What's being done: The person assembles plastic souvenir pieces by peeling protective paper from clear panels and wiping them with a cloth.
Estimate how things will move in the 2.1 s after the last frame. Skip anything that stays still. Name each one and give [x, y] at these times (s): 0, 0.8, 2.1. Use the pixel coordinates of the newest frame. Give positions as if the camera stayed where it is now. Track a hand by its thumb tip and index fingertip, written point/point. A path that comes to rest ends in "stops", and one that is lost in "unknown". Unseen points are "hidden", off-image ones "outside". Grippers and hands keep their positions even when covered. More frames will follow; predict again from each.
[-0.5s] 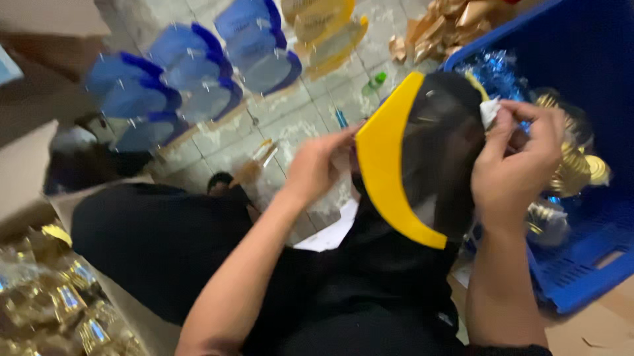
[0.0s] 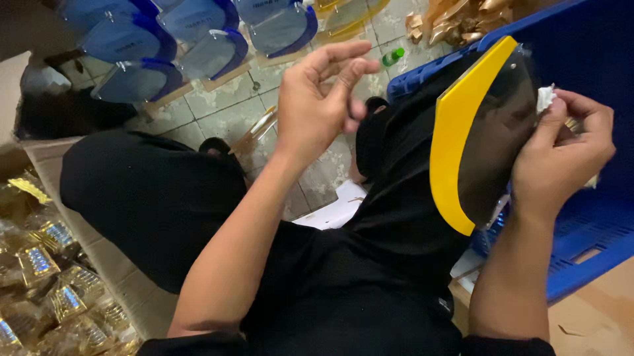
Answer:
clear panel with yellow curved trim: [482, 136] [461, 152] [475, 136]
small white cloth: [545, 99] [490, 87] [414, 150]
left hand: [367, 69]/[371, 48] [439, 146]/[440, 151] [439, 185]/[435, 164]
right hand: [562, 101]/[558, 97] [479, 112]/[478, 107] [421, 169]/[414, 150]

